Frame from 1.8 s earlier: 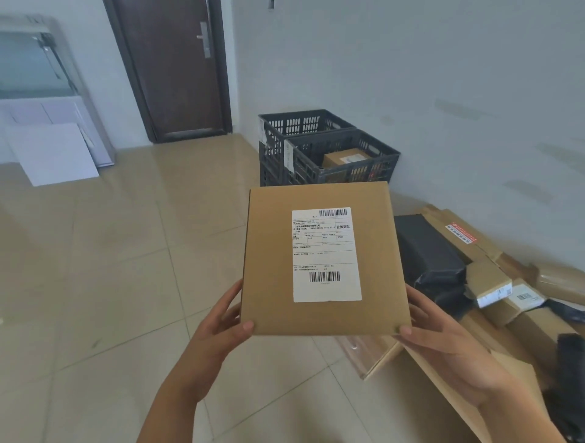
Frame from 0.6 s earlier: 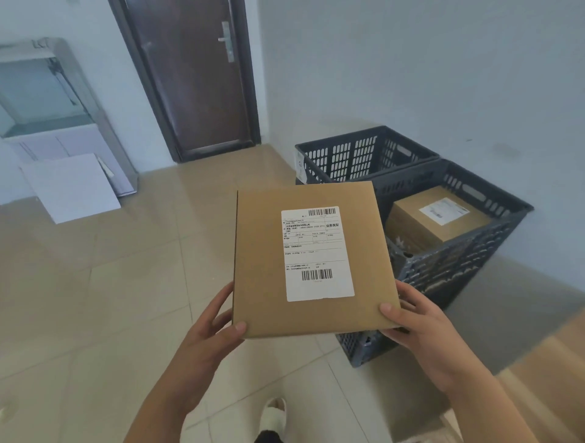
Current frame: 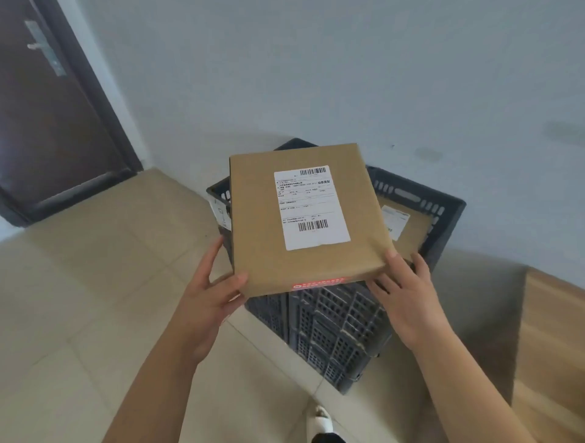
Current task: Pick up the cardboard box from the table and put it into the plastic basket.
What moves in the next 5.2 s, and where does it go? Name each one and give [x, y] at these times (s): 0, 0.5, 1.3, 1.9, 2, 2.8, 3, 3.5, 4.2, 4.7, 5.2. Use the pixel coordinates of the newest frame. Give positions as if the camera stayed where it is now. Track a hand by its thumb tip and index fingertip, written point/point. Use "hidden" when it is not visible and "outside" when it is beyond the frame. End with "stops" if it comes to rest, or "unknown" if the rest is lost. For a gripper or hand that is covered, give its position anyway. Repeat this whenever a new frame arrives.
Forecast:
square cardboard box with white label and red sticker: [309, 219] [369, 181] [405, 226] [404, 232] [404, 233] [404, 231] [403, 230] [400, 225] [395, 216] stops
left hand: [248, 275]/[227, 234] [322, 185]/[316, 161] [323, 229]/[323, 195] [318, 225]/[326, 192] [318, 225]/[326, 191] [317, 223]/[324, 192] [320, 222]/[324, 192] [321, 200]/[317, 184] [349, 212]/[365, 205] [395, 303]/[414, 304] outside
right hand: [386, 252]/[408, 248] [363, 196]/[357, 204] [379, 217]/[378, 231] [378, 221]/[379, 232] [378, 223]/[379, 232] [379, 220]/[379, 233] [378, 217]/[378, 230] [376, 211]/[379, 234] [398, 247]/[393, 253] [442, 396]/[441, 379] outside

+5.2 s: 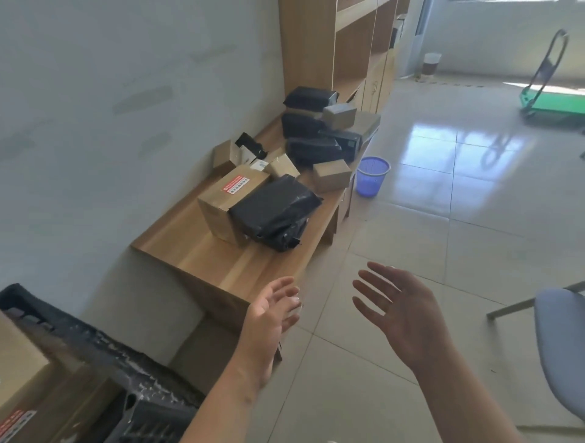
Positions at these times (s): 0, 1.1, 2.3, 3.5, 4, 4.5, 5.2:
small cardboard box with white label: [339, 116] [339, 116] [344, 113] [348, 87] [344, 108] [336, 145] [350, 128]
left hand: [297, 298]/[297, 282] [368, 129]/[368, 124] [353, 116]/[350, 103] [352, 81]/[336, 105] [348, 106]/[335, 115] [335, 144]/[324, 150] [366, 119]/[347, 125]
right hand: [387, 271]/[368, 268] [422, 127]/[411, 130] [399, 77]/[393, 80] [355, 83]/[348, 87] [356, 94]/[355, 96] [351, 98]/[350, 99] [364, 111]/[361, 114]

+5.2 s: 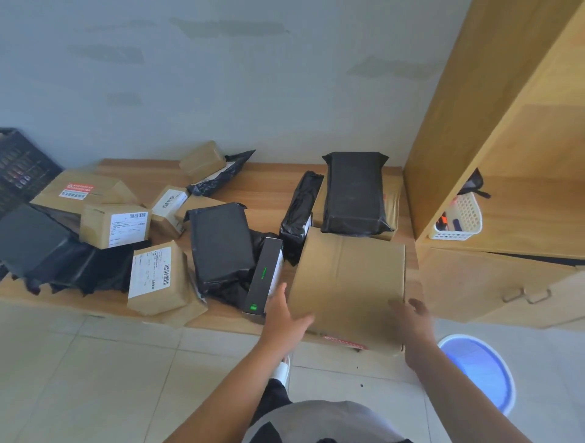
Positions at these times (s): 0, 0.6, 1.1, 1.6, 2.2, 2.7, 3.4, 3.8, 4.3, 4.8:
square cardboard box with white label and torn patch: [348, 289] [374, 299] [381, 304] [381, 307] [384, 262] [383, 200] [522, 174] [523, 199] [527, 215] [257, 273]
left hand: [313, 314]/[285, 279] [316, 297]/[296, 260] [326, 270]/[315, 240] [384, 314]/[390, 253] [326, 258]/[325, 214] [331, 247]/[335, 242] [343, 233]/[329, 185] [364, 268]/[355, 204] [375, 298]/[350, 214] [136, 407]/[155, 292]
right hand: [389, 302]/[403, 299] [448, 287]/[442, 292] [449, 282]/[450, 282] [454, 290]/[449, 285] [483, 279]/[480, 273] [431, 257]/[434, 232] outside outside outside [396, 303]/[368, 242]

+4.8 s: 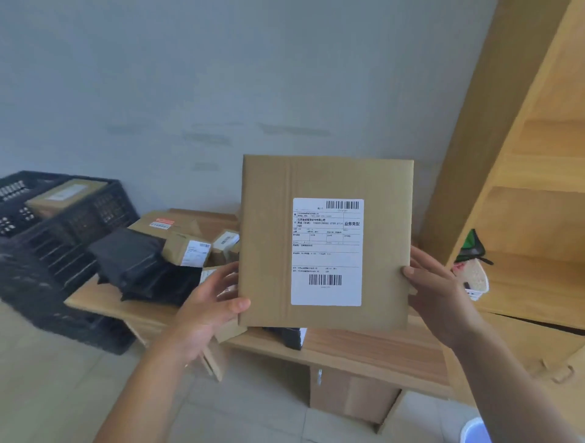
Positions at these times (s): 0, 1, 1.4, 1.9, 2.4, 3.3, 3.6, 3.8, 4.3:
square cardboard box with white label and torn patch: [326, 242] outside outside outside outside outside outside outside outside
left hand: [255, 306]/[249, 266] outside outside outside outside outside outside outside outside
right hand: [404, 273]/[386, 243] outside/[9, 356] outside outside outside outside outside outside outside

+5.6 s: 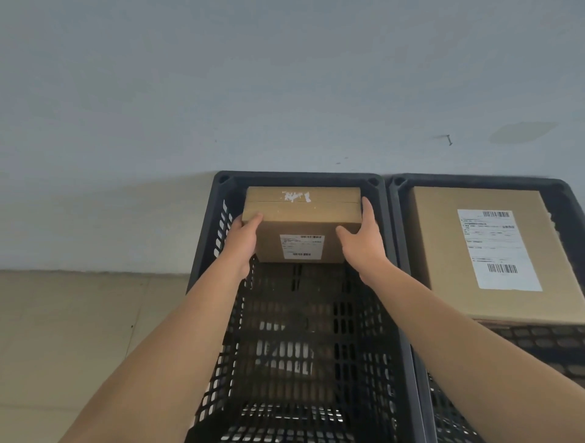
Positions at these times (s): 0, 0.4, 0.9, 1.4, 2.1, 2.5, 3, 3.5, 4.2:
left hand: [260, 214]/[251, 213] [257, 212]/[243, 216] [273, 289]/[264, 267] [484, 433]/[503, 430] outside outside outside outside outside
right hand: [339, 226]/[366, 195] [327, 242]/[358, 209] [364, 294]/[382, 259] outside unknown

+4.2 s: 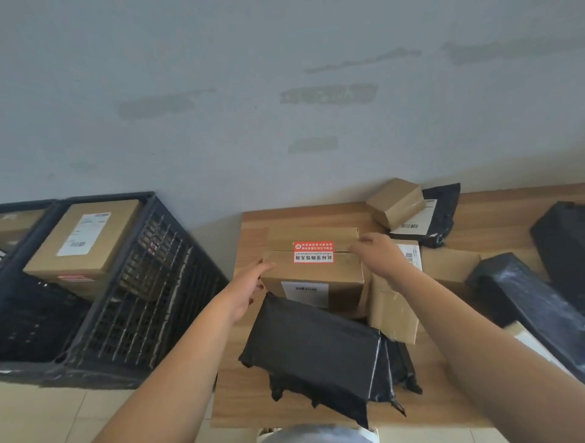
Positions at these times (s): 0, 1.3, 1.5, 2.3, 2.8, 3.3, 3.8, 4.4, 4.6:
cardboard box with red M logo: [314, 269] [267, 230] [259, 227] [278, 172] [256, 173] [247, 169] [261, 219] [237, 249] [237, 268]
left hand: [276, 257]/[269, 256] [204, 250]/[194, 191] [190, 237]/[187, 189] [181, 228]/[175, 202] [205, 227]/[181, 198] [180, 224]/[164, 179] [155, 257]/[173, 202] [116, 291]/[146, 229] [120, 299]/[148, 242]
right hand: [350, 245]/[359, 236] [285, 275]/[322, 183] [277, 290]/[305, 190] [273, 225]/[274, 221] [239, 237]/[252, 222] [312, 213]/[336, 188] [309, 204]/[305, 167] [267, 252]/[274, 207] [258, 285]/[273, 230]

